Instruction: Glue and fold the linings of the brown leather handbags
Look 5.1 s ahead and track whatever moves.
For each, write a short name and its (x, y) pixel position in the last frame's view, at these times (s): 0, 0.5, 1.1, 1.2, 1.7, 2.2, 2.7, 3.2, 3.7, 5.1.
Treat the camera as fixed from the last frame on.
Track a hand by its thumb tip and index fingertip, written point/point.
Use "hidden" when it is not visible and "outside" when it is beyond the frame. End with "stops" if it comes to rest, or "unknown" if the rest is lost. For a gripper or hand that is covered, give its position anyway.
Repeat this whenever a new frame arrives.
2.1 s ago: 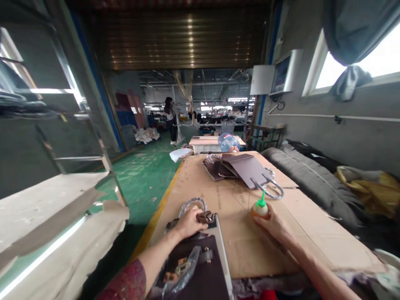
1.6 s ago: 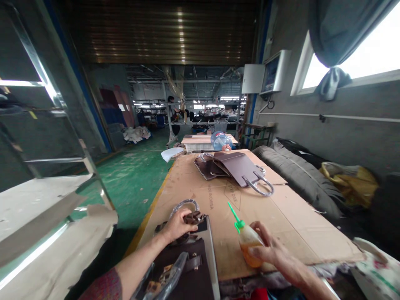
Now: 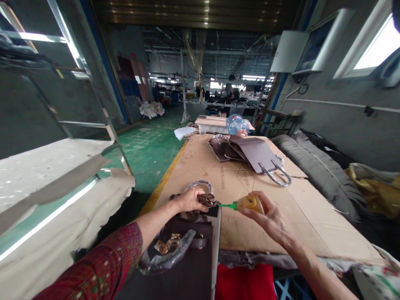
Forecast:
glue bottle with green nozzle: (249, 205) (246, 205) (245, 205) (245, 204) (245, 207) (248, 216) (251, 222) (255, 237) (259, 252) (261, 282)
brown leather handbag with wrapped handles: (182, 254) (179, 258) (179, 259) (179, 258) (179, 259) (179, 260) (178, 261) (178, 263) (178, 262) (178, 256)
right hand: (242, 207)/(246, 202) (240, 207)/(243, 202) (238, 208)/(240, 203) (239, 206)/(240, 201) (239, 209)/(240, 202) (242, 220)/(243, 213) (248, 228)/(247, 221) (255, 244)/(252, 233) (257, 259)/(255, 245) (257, 297)/(255, 279)

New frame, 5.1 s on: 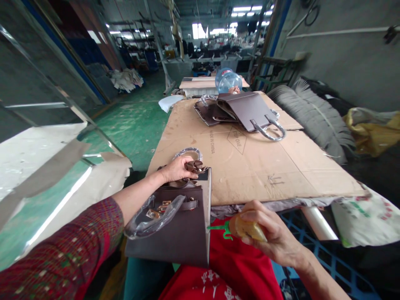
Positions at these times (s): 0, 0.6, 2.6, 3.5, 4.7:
glue bottle with green nozzle: (246, 228) (245, 230) (268, 213) (262, 186) (259, 198)
brown leather handbag with wrapped handles: (172, 218) (172, 215) (168, 186) (188, 195) (183, 203)
left hand: (199, 178)/(195, 171) (199, 177)/(194, 171) (167, 141)/(162, 136) (188, 172)/(191, 175) (173, 194)/(173, 202)
right hand: (243, 238)/(241, 226) (241, 242)/(240, 229) (265, 221)/(272, 206) (257, 189)/(260, 180) (255, 199)/(257, 192)

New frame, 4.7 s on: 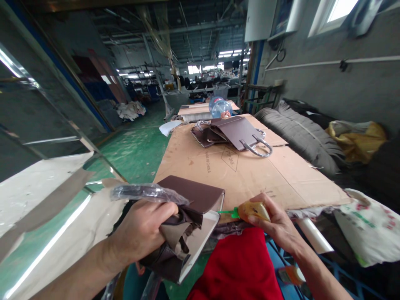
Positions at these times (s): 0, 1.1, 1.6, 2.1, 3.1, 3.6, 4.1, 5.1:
glue bottle with green nozzle: (252, 212) (252, 218) (252, 220) (254, 223) (251, 232) (253, 229) (255, 233) (253, 239)
brown leather handbag with wrapped handles: (181, 221) (180, 225) (178, 226) (175, 230) stops
left hand: (172, 213)/(172, 220) (167, 228)/(168, 233) (164, 232)/(167, 237) (159, 247)/(166, 248) (158, 250)/(166, 253) (156, 253)/(167, 253) (159, 254)/(166, 254) (159, 249)/(167, 254)
right hand: (249, 214)/(251, 206) (251, 221)/(252, 213) (251, 222)/(253, 213) (249, 226)/(252, 218) (248, 236)/(251, 227) (250, 233)/(252, 225) (251, 235)/(253, 224) (252, 245)/(253, 234)

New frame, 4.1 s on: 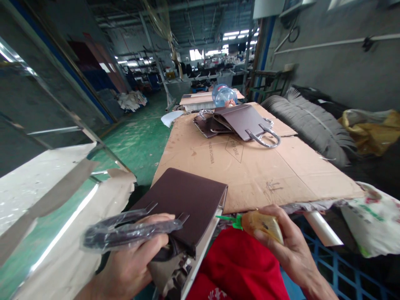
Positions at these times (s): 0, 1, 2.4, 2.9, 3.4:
glue bottle with green nozzle: (260, 226) (258, 232) hidden (258, 267) (259, 250)
left hand: (162, 245)/(170, 245) (162, 240)/(170, 245) (170, 254)/(171, 249) (165, 239)/(170, 243) (165, 239)/(171, 243)
right hand: (256, 228)/(259, 217) (257, 238)/(258, 227) unknown

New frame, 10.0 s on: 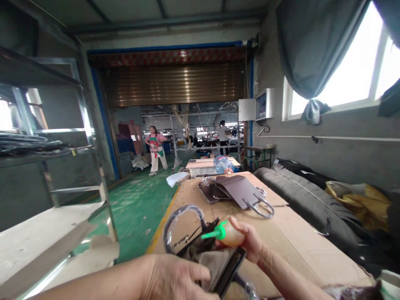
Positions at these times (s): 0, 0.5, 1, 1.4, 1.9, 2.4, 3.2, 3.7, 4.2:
glue bottle with green nozzle: (231, 234) (222, 240) (212, 246) (222, 250) (221, 252) (209, 275) (252, 292) hidden hidden
brown leather handbag with wrapped handles: (209, 262) (198, 247) (193, 272) (194, 288) (193, 287) (189, 263) (168, 260) (163, 266) (187, 293)

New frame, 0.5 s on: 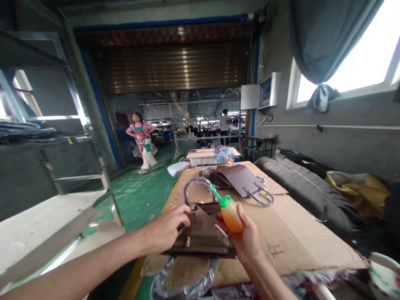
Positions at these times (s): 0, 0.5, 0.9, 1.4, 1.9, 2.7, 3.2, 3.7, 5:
glue bottle with green nozzle: (222, 226) (213, 231) (222, 235) (221, 237) (209, 257) (251, 272) hidden hidden (265, 270)
brown leather handbag with wrapped handles: (199, 232) (194, 254) (195, 267) (194, 265) (190, 245) (170, 243) (164, 249) (188, 271) (184, 290)
left hand: (174, 229)/(191, 230) (207, 253)/(196, 230) (202, 276)/(194, 240) (190, 287)/(198, 292) (193, 246)/(193, 242) (167, 217)/(164, 204) (180, 209)/(180, 209) (218, 237)/(215, 235) (219, 241)/(217, 240)

